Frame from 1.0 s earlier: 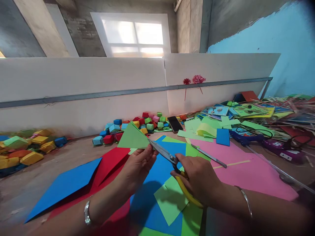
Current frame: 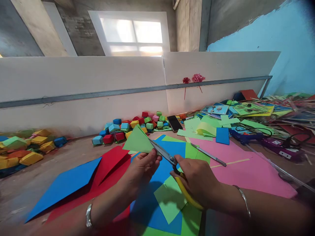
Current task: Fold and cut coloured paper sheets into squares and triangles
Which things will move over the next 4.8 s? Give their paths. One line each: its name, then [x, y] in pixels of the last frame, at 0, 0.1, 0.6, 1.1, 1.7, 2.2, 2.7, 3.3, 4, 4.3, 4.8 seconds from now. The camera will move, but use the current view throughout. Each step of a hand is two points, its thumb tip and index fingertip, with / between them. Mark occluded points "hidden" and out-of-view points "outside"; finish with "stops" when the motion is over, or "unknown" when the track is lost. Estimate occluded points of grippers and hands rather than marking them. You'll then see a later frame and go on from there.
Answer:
folded light green paper triangle: [137, 142] [137, 142] [138, 143] [140, 144] [141, 146] [142, 147] [142, 148] [144, 150] [148, 153] [149, 154] [151, 156]
left hand: [155, 151]/[155, 153] [156, 150]/[156, 153] [162, 151]/[154, 156] [163, 152]/[152, 158] [165, 156]/[159, 161] [165, 157]/[161, 161] [166, 158]/[162, 162] [169, 161]/[163, 165] [172, 165]/[166, 170] [172, 167]/[168, 171] [173, 170]/[168, 174]
right hand: [171, 171]/[174, 163] [171, 171]/[174, 165] [170, 172]/[174, 159] [170, 172]/[174, 165] [169, 174]/[173, 166] [170, 173]/[174, 161] [169, 174]/[174, 165] [169, 174]/[173, 164] [168, 173]/[174, 165] [168, 173]/[173, 161] [164, 179]/[173, 169]

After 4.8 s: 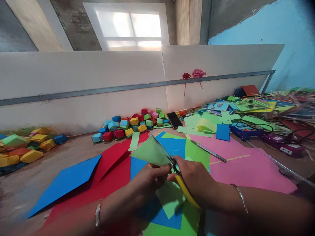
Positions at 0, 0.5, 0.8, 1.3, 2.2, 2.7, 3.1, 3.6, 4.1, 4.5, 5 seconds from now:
scissors with yellow and red handles: [174, 164] [175, 164] [176, 165] [189, 137] [194, 145] stops
folded light green paper triangle: [150, 153] [151, 155] [154, 157] [135, 139] [142, 140] [156, 138] [160, 136] [147, 132] [138, 147] stops
light green rectangular paper offcut: [171, 196] [171, 196] [171, 196] [171, 196] [171, 196] [171, 196] [171, 196] [171, 196] [178, 187] [205, 133] [203, 135]
flat blue paper sheet: [152, 199] [152, 199] [152, 199] [152, 199] [152, 199] [152, 199] [152, 199] [152, 199] [152, 199] [152, 199] [145, 188]
left hand: [172, 167]/[167, 171] [177, 174]/[171, 176] [177, 174]/[173, 175] [159, 147]/[154, 151] [161, 150]/[158, 151] [164, 154]/[163, 157] [166, 151]/[165, 155] [164, 154]/[162, 151] [163, 155]/[162, 151] [170, 166]/[170, 163] [179, 181]/[170, 155]
right hand: [163, 176]/[173, 166] [164, 173]/[172, 163] [168, 173]/[173, 164] [194, 143]/[192, 137] [183, 148]/[179, 149] [209, 167]/[205, 175] unknown

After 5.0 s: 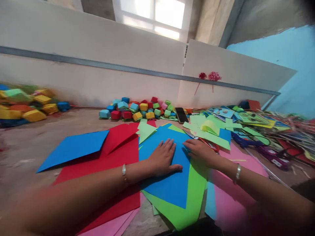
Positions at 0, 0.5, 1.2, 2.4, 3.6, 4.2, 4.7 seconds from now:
flat blue paper sheet: [166, 165] [166, 161] [167, 149] [170, 169] stops
pink paper sheet: [236, 187] [236, 187] [236, 187] [251, 194] [240, 185] [199, 113] [171, 171]
left hand: [185, 169]/[177, 145] [181, 167]/[180, 150] [179, 160]/[177, 145] [218, 212]/[239, 209] [229, 166]/[227, 163] [195, 101]/[187, 97] [186, 208]/[193, 208]
right hand: [189, 153]/[183, 149] [232, 174]/[231, 176] [242, 221]/[250, 200] [290, 229]/[281, 224] [256, 196]/[243, 185] [244, 194]/[233, 176] [236, 194]/[232, 171]

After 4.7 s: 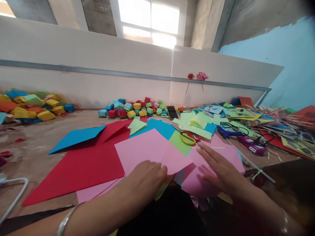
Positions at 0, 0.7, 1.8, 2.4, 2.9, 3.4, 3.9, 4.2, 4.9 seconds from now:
scissors with yellow and red handles: [184, 134] [184, 134] [183, 131] [189, 130] stops
pink paper sheet: [150, 153] [154, 137] [158, 141] [159, 141] [159, 142] [160, 140] [161, 142] stops
left hand: [157, 178]/[165, 179] [145, 136]/[138, 141] [148, 132]/[149, 132] [151, 135]/[150, 135] [140, 127]/[144, 127] [149, 127]/[151, 128] [168, 172]/[168, 151] [170, 178]/[170, 154] [168, 178]/[170, 155]
right hand: [203, 170]/[197, 150] [171, 142]/[167, 141] [181, 136]/[182, 131] [187, 129]/[186, 130] [167, 154]/[162, 144] [170, 149]/[164, 144] [170, 148]/[164, 142] [172, 146]/[167, 141] [171, 147]/[167, 141]

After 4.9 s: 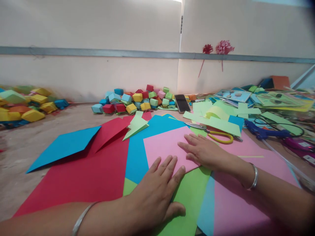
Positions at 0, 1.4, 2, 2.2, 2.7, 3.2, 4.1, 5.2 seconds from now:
left hand: [187, 212]/[185, 169] [185, 215]/[183, 170] [172, 169]/[175, 164] [173, 170]/[176, 155] [171, 176]/[174, 149] [171, 175]/[174, 150] [170, 172]/[182, 157] [151, 202]/[157, 196]
right hand: [185, 154]/[179, 145] [184, 154]/[178, 145] [185, 154]/[178, 144] [185, 154]/[178, 144] [170, 178]/[172, 145] [172, 184]/[170, 149] [195, 149]/[189, 136] [196, 150]/[189, 137]

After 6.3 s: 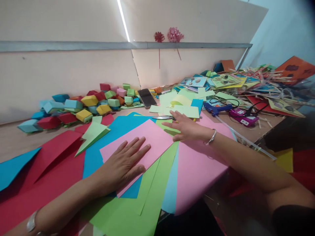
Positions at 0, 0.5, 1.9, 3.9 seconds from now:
pink paper sheet: [139, 149] [130, 149] [126, 150] [128, 146]
left hand: [144, 167]/[150, 146] [138, 148]/[140, 136] [118, 197]/[121, 177] [126, 189]/[123, 177]
right hand: [172, 140]/[162, 123] [149, 156]/[155, 157] [147, 143]/[152, 144] [146, 138]/[153, 140]

